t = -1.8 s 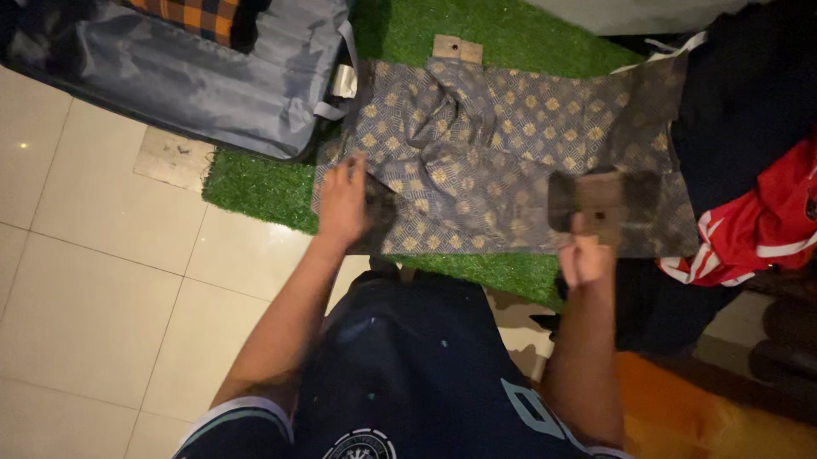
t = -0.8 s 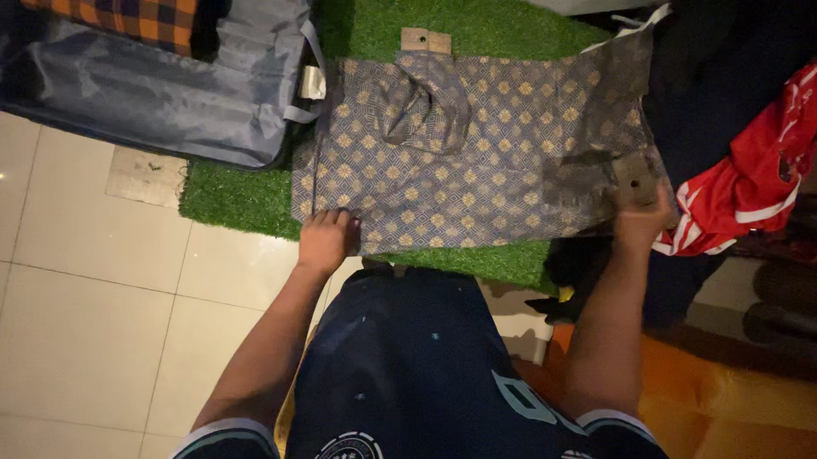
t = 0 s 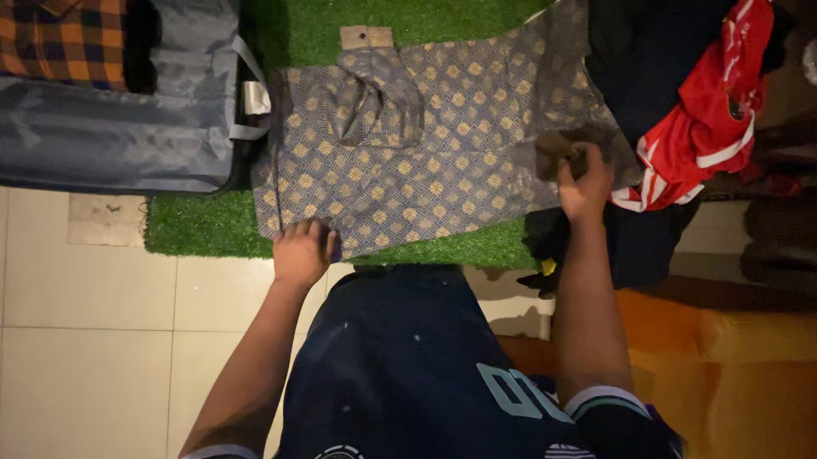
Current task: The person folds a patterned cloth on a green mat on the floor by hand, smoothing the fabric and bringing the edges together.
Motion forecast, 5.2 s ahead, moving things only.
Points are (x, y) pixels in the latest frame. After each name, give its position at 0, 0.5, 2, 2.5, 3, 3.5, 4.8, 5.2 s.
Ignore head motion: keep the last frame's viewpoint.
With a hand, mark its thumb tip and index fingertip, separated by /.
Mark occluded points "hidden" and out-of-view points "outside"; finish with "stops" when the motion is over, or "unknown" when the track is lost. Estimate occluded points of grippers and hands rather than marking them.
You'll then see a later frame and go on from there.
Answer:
left hand: (333, 234)/(319, 230) (328, 230)/(319, 229) (329, 247)/(320, 226) (329, 271)/(323, 250) (329, 271)/(324, 249) (359, 244)/(354, 232) (390, 159)/(387, 156) (360, 190)/(350, 193)
right hand: (564, 164)/(575, 149) (588, 159)/(605, 147) (418, 224)/(435, 191) (324, 257)/(320, 215) (427, 187)/(439, 156) (435, 197)/(446, 166) (481, 208)/(484, 199) (400, 176)/(392, 165)

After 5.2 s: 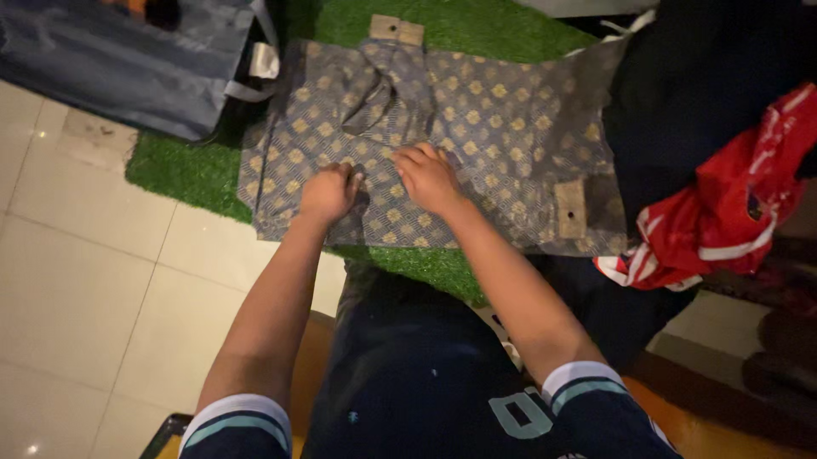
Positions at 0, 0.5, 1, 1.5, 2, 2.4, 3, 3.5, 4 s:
left hand: (358, 176)/(347, 177) (323, 198)/(312, 197) (301, 218)/(290, 213) (307, 227)/(296, 218) (307, 219)/(295, 210) (288, 229)/(281, 215) (277, 241)/(276, 236) (277, 240)/(271, 238) (279, 232)/(280, 224)
right hand: (400, 171)/(395, 159) (376, 174)/(375, 170) (330, 220)/(330, 190) (348, 231)/(347, 197) (465, 214)/(483, 185) (435, 208)/(449, 184) (336, 242)/(331, 232) (349, 242)/(346, 233) (380, 242)/(383, 231)

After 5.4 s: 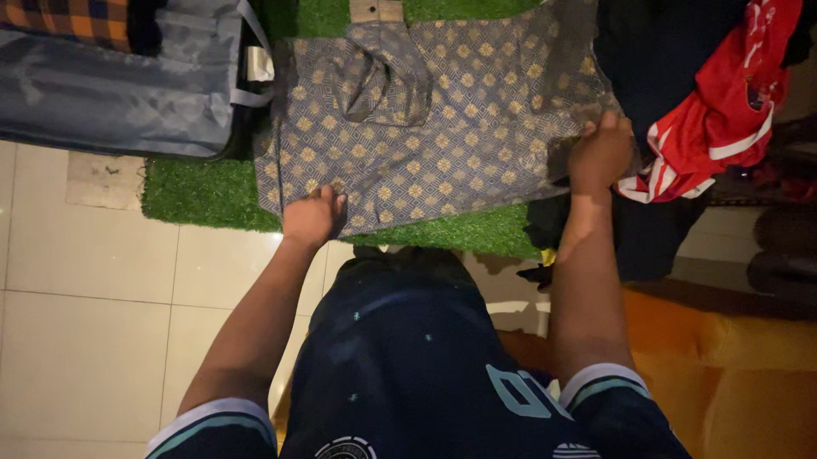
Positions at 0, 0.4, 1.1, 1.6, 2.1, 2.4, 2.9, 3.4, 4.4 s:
left hand: (342, 198)/(326, 199) (341, 200)/(325, 203) (347, 206)/(329, 194) (366, 229)/(365, 203) (340, 239)/(331, 206) (328, 236)/(323, 214) (348, 241)/(345, 229) (357, 234)/(355, 226) (351, 233)/(349, 219)
right hand: (592, 127)/(603, 122) (623, 128)/(634, 119) (559, 144)/(585, 126) (385, 224)/(390, 191) (485, 207)/(506, 187) (412, 220)/(416, 197) (408, 227)/(405, 216) (489, 209)/(489, 198) (406, 219)/(408, 206)

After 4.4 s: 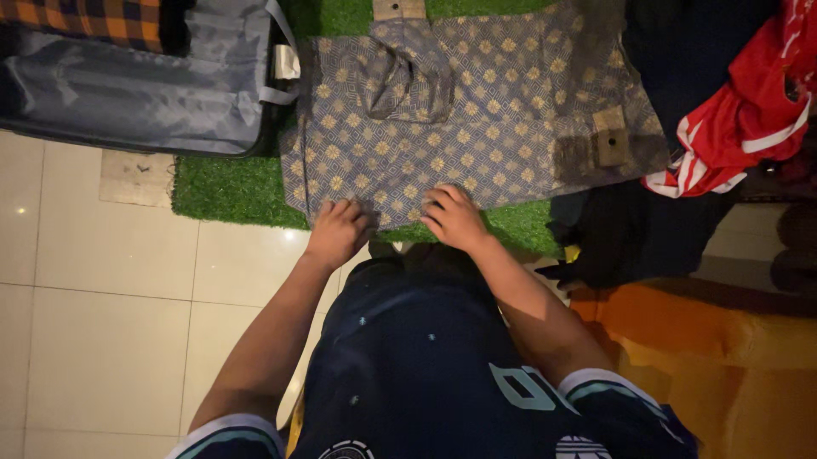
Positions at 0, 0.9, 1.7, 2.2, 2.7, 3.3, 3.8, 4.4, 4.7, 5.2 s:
grey and gold patterned shirt: (466, 116) (466, 117) (451, 116) (448, 121) (446, 126) (450, 126) (446, 126) (449, 128) (450, 127) (461, 129)
left hand: (368, 232)/(366, 218) (392, 223)/(398, 208) (403, 226)/(410, 205) (404, 225)/(407, 211) (377, 210)/(372, 191) (380, 226)/(360, 195) (377, 222)/(356, 192) (386, 222)/(358, 193) (389, 220)/(361, 192) (406, 217)/(395, 195)
right hand: (423, 219)/(426, 205) (505, 201)/(500, 187) (516, 201)/(513, 192) (508, 214)/(510, 203) (456, 202)/(464, 192) (382, 205)/(378, 173) (495, 162)/(509, 131) (534, 135)/(555, 106) (577, 108)/(600, 85) (591, 78)/(638, 56)

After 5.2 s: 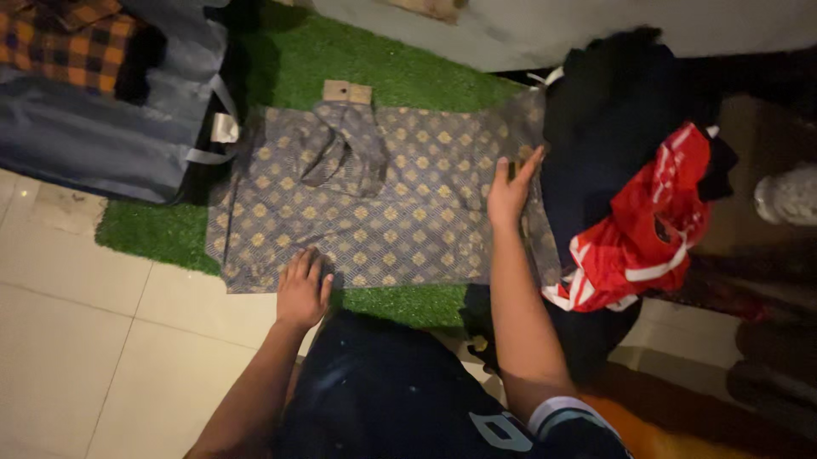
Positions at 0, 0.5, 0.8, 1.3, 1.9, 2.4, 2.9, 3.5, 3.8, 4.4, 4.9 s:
grey and gold patterned shirt: (386, 198) (396, 203) (397, 208) (389, 205) (379, 203) (367, 200) (375, 206) (379, 201) (374, 199) (370, 197) (366, 203)
left hand: (329, 277)/(321, 255) (331, 232)/(320, 214) (326, 210)/(312, 194) (337, 167)/(317, 133) (377, 278)/(389, 258) (319, 268)/(320, 245) (320, 287)/(318, 288) (287, 299)/(300, 303) (254, 283)/(270, 283) (238, 297)/(252, 288) (233, 333)/(245, 318)
right hand: (502, 161)/(540, 146) (412, 175)/(416, 167) (374, 136)/(387, 134) (362, 191)/(364, 186) (427, 225)/(391, 228) (354, 289)/(356, 273) (358, 303)/(351, 295) (368, 218)/(368, 209) (461, 127)/(461, 109) (518, 90)/(529, 55) (506, 140)/(513, 100)

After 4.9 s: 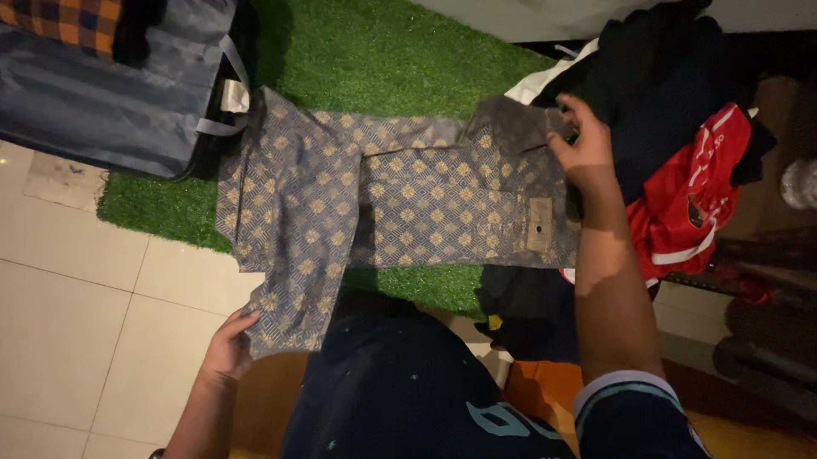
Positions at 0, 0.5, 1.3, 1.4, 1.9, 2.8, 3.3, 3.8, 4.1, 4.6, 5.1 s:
grey and gold patterned shirt: (400, 191) (393, 203) (403, 210) (404, 208) (408, 208) (397, 208) (390, 206) stops
left hand: (253, 315)/(265, 300) (230, 340)/(245, 325) (476, 239)/(477, 209) (522, 229)/(520, 196) (546, 238)/(549, 222) (288, 170)/(255, 168) (346, 218)/(322, 199) (324, 226)/(314, 220) (321, 238)/(309, 227) (266, 143)/(236, 147) (252, 148)/(245, 150)
right hand: (550, 136)/(563, 96) (557, 197)/(552, 188) (567, 184)/(575, 175) (573, 181)/(580, 177) (584, 164)/(593, 170) (533, 174)/(555, 134) (570, 152)/(563, 131) (566, 146)/(559, 138) (571, 145)/(568, 125) (568, 152)/(559, 135) (571, 156)/(568, 126)

